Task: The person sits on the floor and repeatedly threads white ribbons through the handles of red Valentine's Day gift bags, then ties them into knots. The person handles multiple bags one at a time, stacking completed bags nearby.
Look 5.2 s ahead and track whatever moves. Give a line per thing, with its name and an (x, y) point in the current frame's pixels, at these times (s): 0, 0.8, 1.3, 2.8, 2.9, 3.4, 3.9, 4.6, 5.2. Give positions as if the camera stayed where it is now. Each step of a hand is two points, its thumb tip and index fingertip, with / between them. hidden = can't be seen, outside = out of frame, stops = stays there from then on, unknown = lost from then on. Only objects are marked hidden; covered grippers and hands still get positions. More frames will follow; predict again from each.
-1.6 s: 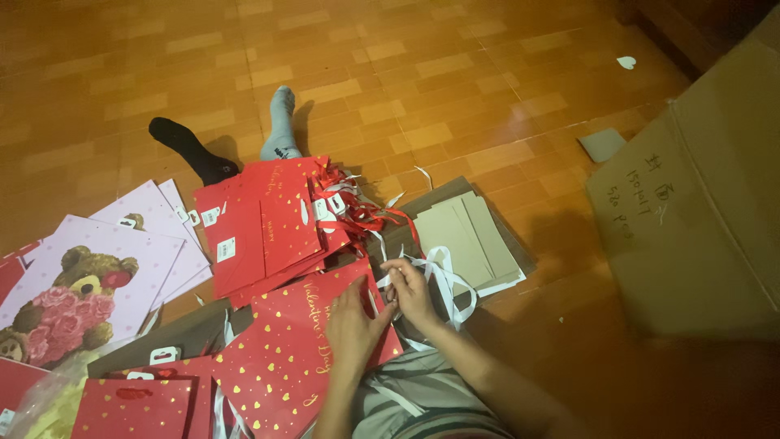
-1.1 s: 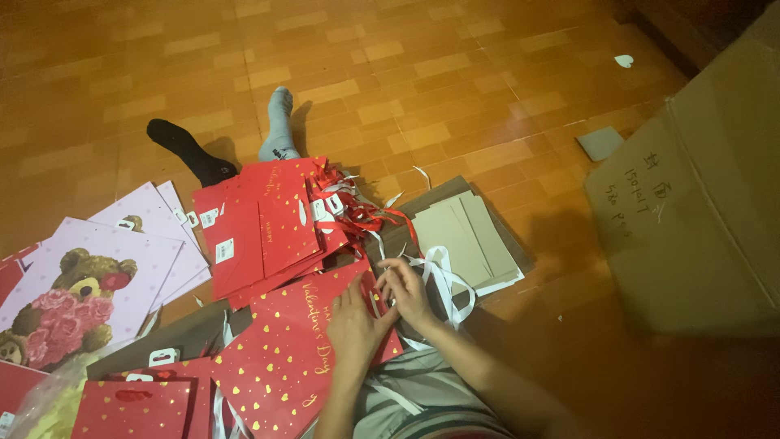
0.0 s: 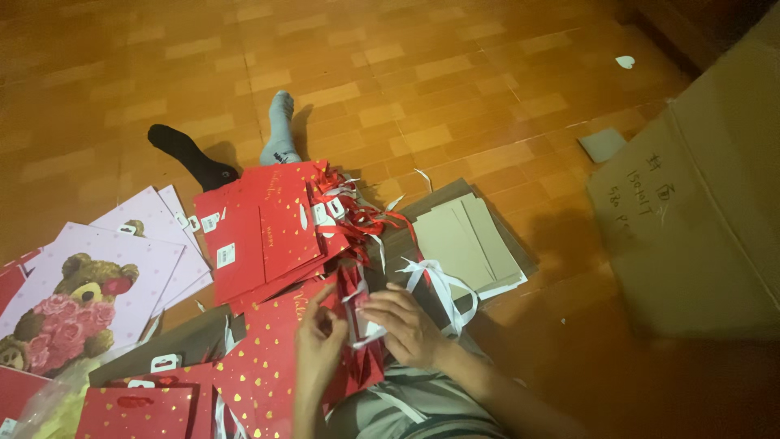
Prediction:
red Valentine's gift bag: (299, 354) (305, 361) (308, 329) (298, 328) (297, 328) (298, 322) (298, 321) (297, 321) (306, 322)
red ribbon: (405, 224) (405, 224) (405, 224) (405, 224) (405, 224) (405, 224) (405, 224) (379, 244) (371, 242)
left hand: (340, 322)/(332, 286) (384, 380)/(387, 367) (382, 318)/(357, 293) (351, 309)/(351, 299) (348, 306)/(350, 300) (347, 303)/(347, 300) (349, 307)/(350, 301) (356, 302)/(350, 296) (373, 307)/(372, 294)
right hand: (387, 335)/(363, 312) (380, 316)/(384, 325) (379, 308)/(372, 303) (396, 305)/(394, 275) (394, 301)/(394, 276) (414, 263)/(411, 244) (394, 281)/(400, 253) (409, 266)/(403, 241) (367, 315)/(370, 263)

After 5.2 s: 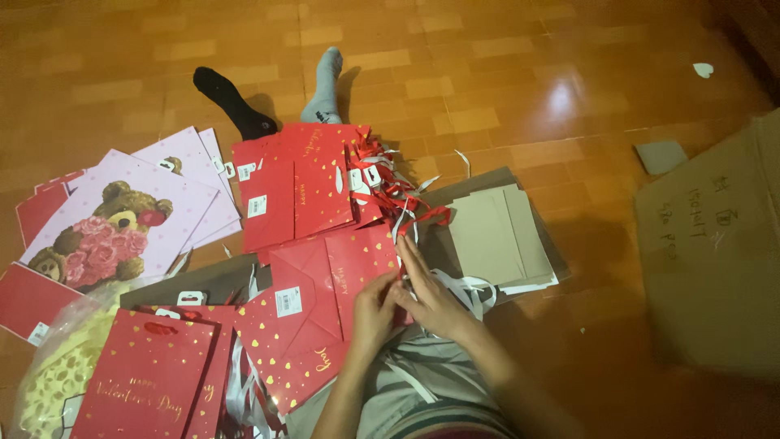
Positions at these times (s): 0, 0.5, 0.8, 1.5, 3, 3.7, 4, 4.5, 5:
red ribbon: (429, 217) (428, 219) (430, 223) (431, 228) (424, 246) (426, 244) (355, 278) (347, 287) (371, 277)
left hand: (398, 283)/(398, 270) (395, 285)/(392, 280) (395, 284)/(392, 279) (374, 290)/(373, 287) (374, 296)/(379, 294) (370, 295)/(370, 292) (316, 278)/(317, 279) (304, 268)/(310, 260) (364, 257)/(366, 243)
right hand: (394, 290)/(404, 239) (404, 282)/(394, 264) (405, 283)/(400, 274) (412, 274)/(411, 264) (386, 293)/(388, 289) (392, 286)/(397, 286) (392, 286)/(404, 290) (397, 269)/(396, 260) (390, 266)/(390, 246)

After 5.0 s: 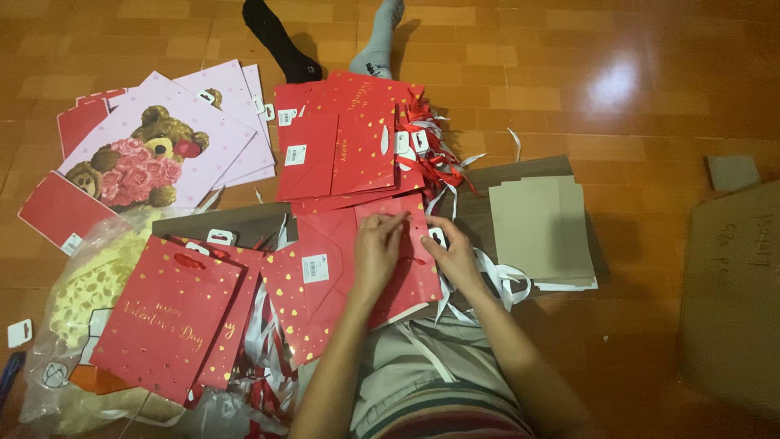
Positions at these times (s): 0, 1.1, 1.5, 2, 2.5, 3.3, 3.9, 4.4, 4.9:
red Valentine's gift bag: (363, 259) (366, 262) (365, 261) (365, 262) (365, 262) (365, 262) (373, 267) (393, 191) (370, 169)
red ribbon: (408, 250) (407, 238) (406, 237) (408, 234) (406, 244) (414, 247) (418, 205) (422, 166) (422, 166)
left hand: (400, 227)/(404, 213) (420, 232)/(411, 231) (419, 227)/(412, 231) (421, 227)/(411, 231) (400, 221)/(402, 216) (406, 228)/(407, 223) (410, 236)/(413, 230) (365, 230)/(364, 224) (398, 240)/(395, 238)
right hand: (423, 240)/(427, 219) (435, 237)/(427, 221) (443, 239)/(428, 225) (426, 237)/(426, 224) (430, 235)/(433, 227) (484, 209)/(480, 206) (439, 252)/(439, 254) (479, 183)/(472, 200) (476, 197)/(462, 198)

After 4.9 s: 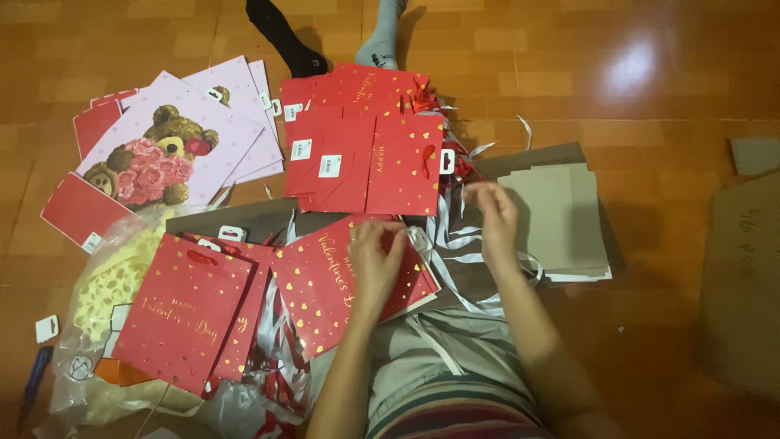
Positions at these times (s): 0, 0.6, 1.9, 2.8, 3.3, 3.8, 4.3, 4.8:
red Valentine's gift bag: (375, 163) (375, 163) (375, 163) (375, 163) (375, 163) (375, 163) (372, 162) (360, 159)
white ribbon: (444, 238) (442, 232) (404, 247) (437, 235) (440, 237) (440, 230) (429, 234) (428, 222)
left hand: (404, 233)/(400, 231) (418, 254)/(406, 221) (388, 226)/(395, 226) (434, 253)/(429, 246) (426, 274)/(398, 224) (409, 278)/(390, 228) (396, 224)/(388, 184) (358, 198)/(359, 185)
right hand: (483, 188)/(469, 189) (438, 242)/(448, 226) (422, 276)/(421, 270) (437, 238)/(439, 234) (449, 233)/(449, 227) (446, 230)/(448, 210) (426, 222)/(433, 185) (395, 255)/(389, 213)

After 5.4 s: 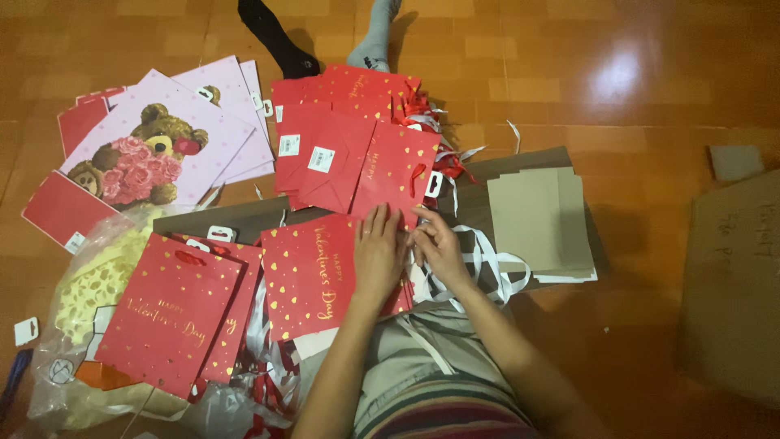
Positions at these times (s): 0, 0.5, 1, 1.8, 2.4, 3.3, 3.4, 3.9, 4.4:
red Valentine's gift bag: (367, 168) (356, 157) stops
red Valentine's gift bag: (331, 274) (330, 276) (351, 261) (350, 262) (353, 261) stops
white ribbon: (420, 238) (410, 241) (425, 218) (407, 251) (402, 248) (400, 278) (400, 277) (401, 262) (366, 258)
left hand: (411, 235)/(395, 204) (400, 258)/(373, 234) (390, 241)/(389, 223) (394, 240)/(395, 234) (394, 240)/(394, 240) (398, 284)/(401, 278) (399, 281)/(396, 277) (387, 258)/(388, 255) (316, 237)/(320, 227)
right hand: (416, 233)/(413, 213) (414, 236)/(415, 209) (423, 230)/(427, 206) (401, 259)/(403, 253) (410, 274)/(409, 271) (408, 277)/(412, 273) (409, 276)/(413, 272) (409, 261)/(420, 267) (413, 263)/(416, 239)

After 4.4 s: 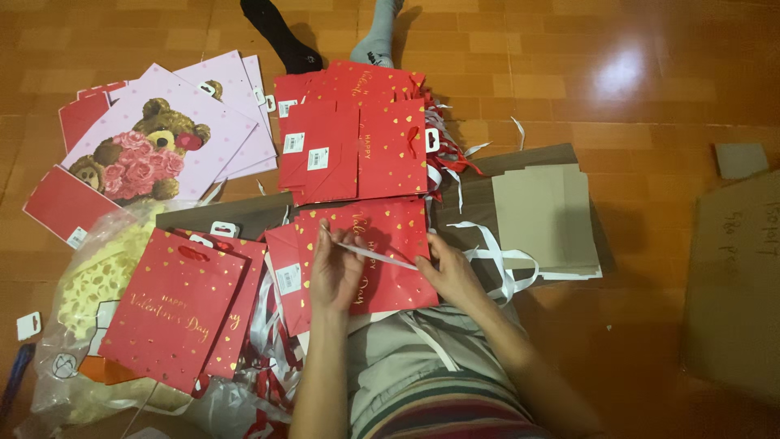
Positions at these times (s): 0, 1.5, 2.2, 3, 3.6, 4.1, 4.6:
red Valentine's gift bag: (363, 259) (368, 267) (370, 267) (371, 267) (370, 268) (374, 236) (359, 248)
white ribbon: (372, 255) (408, 270) (408, 251) (415, 257) (427, 258) (444, 251) hidden
left hand: (321, 233)/(325, 223) (410, 241)/(411, 238) (392, 227)/(407, 230) (392, 230)/(405, 230) (395, 231)/(406, 229) (332, 245)/(338, 231) (431, 262)/(407, 213)
right hand: (419, 260)/(422, 236) (434, 243)/(422, 240) (444, 229)/(439, 229) (445, 226)/(442, 225) (431, 250)/(435, 249) (458, 247)/(458, 255) (443, 248)/(434, 239)

